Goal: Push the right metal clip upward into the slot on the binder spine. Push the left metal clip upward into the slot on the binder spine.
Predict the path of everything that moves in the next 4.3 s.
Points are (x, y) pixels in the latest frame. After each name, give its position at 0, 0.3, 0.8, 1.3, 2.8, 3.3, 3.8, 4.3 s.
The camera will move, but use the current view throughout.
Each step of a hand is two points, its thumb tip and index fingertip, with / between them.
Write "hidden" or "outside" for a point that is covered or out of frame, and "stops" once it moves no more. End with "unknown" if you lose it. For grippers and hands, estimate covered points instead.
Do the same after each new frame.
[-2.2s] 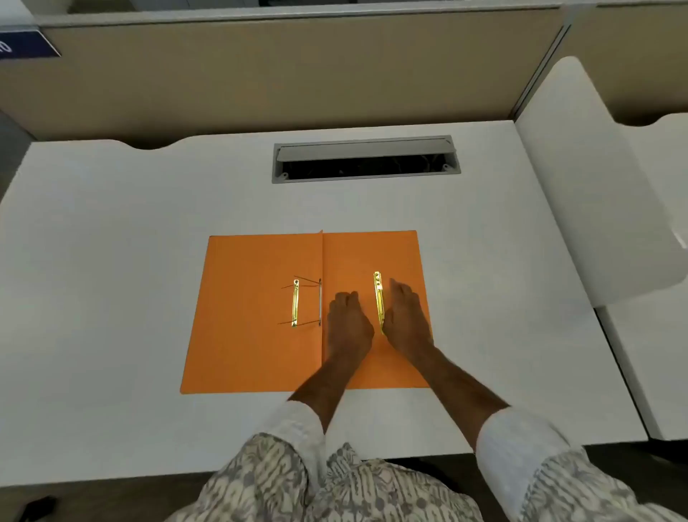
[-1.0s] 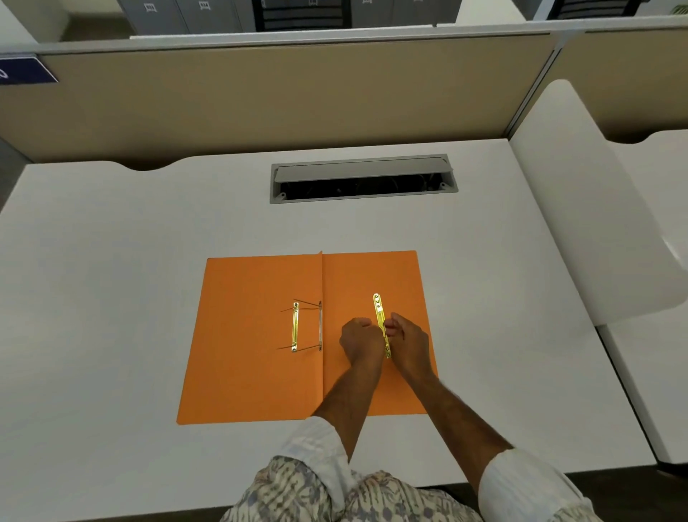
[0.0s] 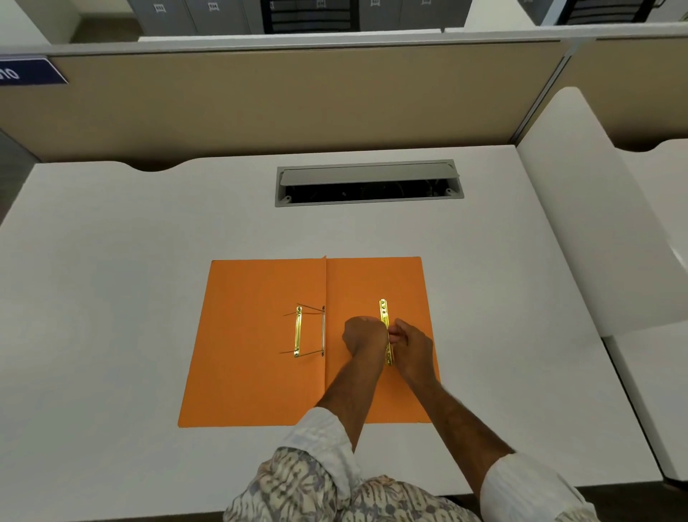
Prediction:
long gold metal fastener bar: (387, 332) (388, 332) (355, 333) (293, 317) (297, 320) stops
left hand: (372, 324)/(380, 322) (381, 327)/(384, 326) (355, 328)/(353, 325) (301, 318)/(296, 307) stops
right hand: (396, 336)/(391, 327) (400, 339)/(386, 337) (361, 320)/(357, 319) (310, 306)/(309, 299) (308, 308)/(305, 301) (303, 358)/(303, 351) (306, 356)/(303, 354) (309, 347)/(305, 346)

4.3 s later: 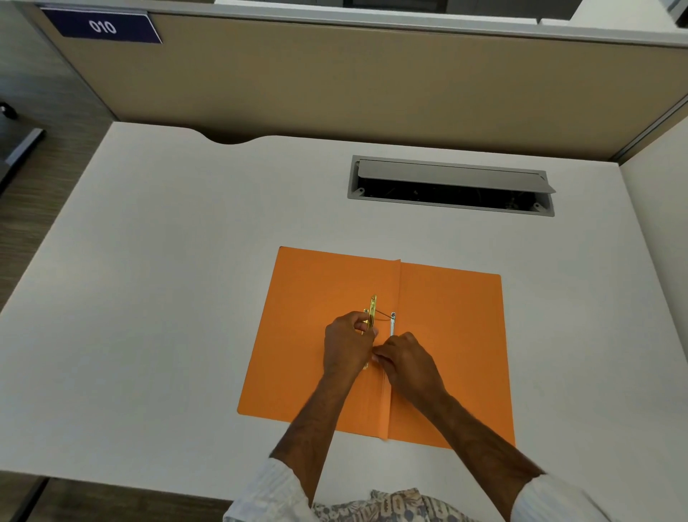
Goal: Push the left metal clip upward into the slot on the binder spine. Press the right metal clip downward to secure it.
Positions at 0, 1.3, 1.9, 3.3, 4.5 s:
long gold metal fastener bar: (371, 329) (373, 335) (372, 334) (387, 339) (395, 340)
left hand: (375, 328)/(370, 317) (380, 333)/(373, 320) (378, 331)/(373, 319) (381, 338)/(387, 331) (394, 363)/(392, 369)
right hand: (377, 356)/(372, 353) (391, 323)/(393, 302) (382, 316)/(378, 313) (382, 368)/(382, 323) (390, 358)/(396, 328)

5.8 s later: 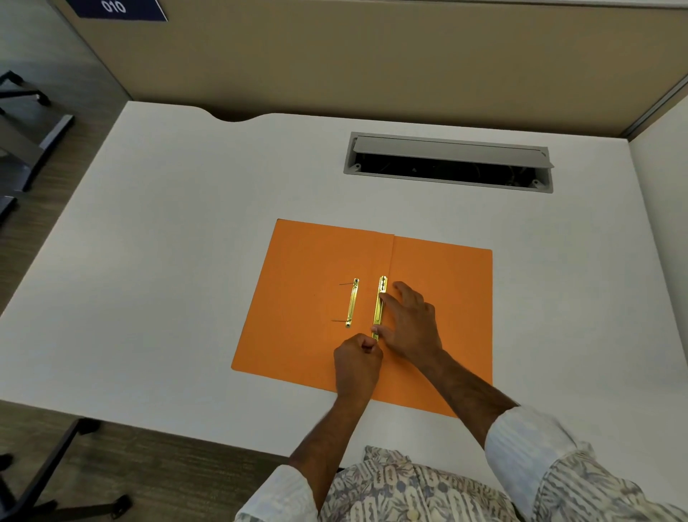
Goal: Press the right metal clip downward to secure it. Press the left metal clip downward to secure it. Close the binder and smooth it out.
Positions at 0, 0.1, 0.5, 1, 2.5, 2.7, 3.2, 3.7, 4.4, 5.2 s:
orange file folder: (376, 314) (376, 314) (376, 314) (376, 314) (376, 314) (376, 314) (376, 314) (376, 314) (366, 319) (434, 314)
left hand: (374, 345)/(377, 345) (376, 345)/(379, 345) (371, 348)/(375, 349) (371, 332)/(371, 339) (383, 276)/(386, 277) (383, 276)/(382, 277) (297, 301)/(294, 294) (245, 336)/(229, 342) (255, 333)/(256, 335) (481, 365)/(464, 319)
right hand: (373, 329)/(384, 296) (373, 328)/(384, 296) (373, 329)/(384, 295) (372, 330)/(384, 292) (370, 331)/(385, 290) (370, 334)/(387, 290) (372, 331)/(385, 295) (370, 366)/(380, 322) (373, 363)/(383, 328) (479, 391)/(501, 366)

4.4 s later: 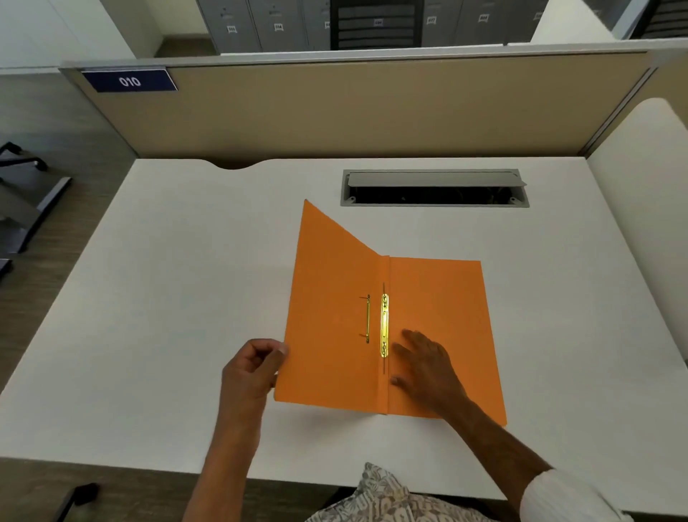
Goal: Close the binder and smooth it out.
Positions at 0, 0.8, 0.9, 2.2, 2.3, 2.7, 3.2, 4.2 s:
orange file folder: (381, 332) (443, 323) (446, 323) (402, 329) (386, 327) (317, 308) (286, 264) (295, 215)
left hand: (283, 350)/(285, 352) (493, 354)/(472, 316) (511, 357)/(488, 313) (423, 392)/(407, 362) (403, 381)/(389, 357) (322, 350)/(313, 330) (282, 296)/(278, 283) (294, 235)/(288, 215)
right hand: (390, 377)/(395, 343) (494, 390)/(510, 367) (504, 395)/(510, 369) (445, 376)/(453, 369) (426, 370)/(437, 368) (349, 379)/(357, 340) (306, 313)/(315, 282) (314, 243)/(323, 217)

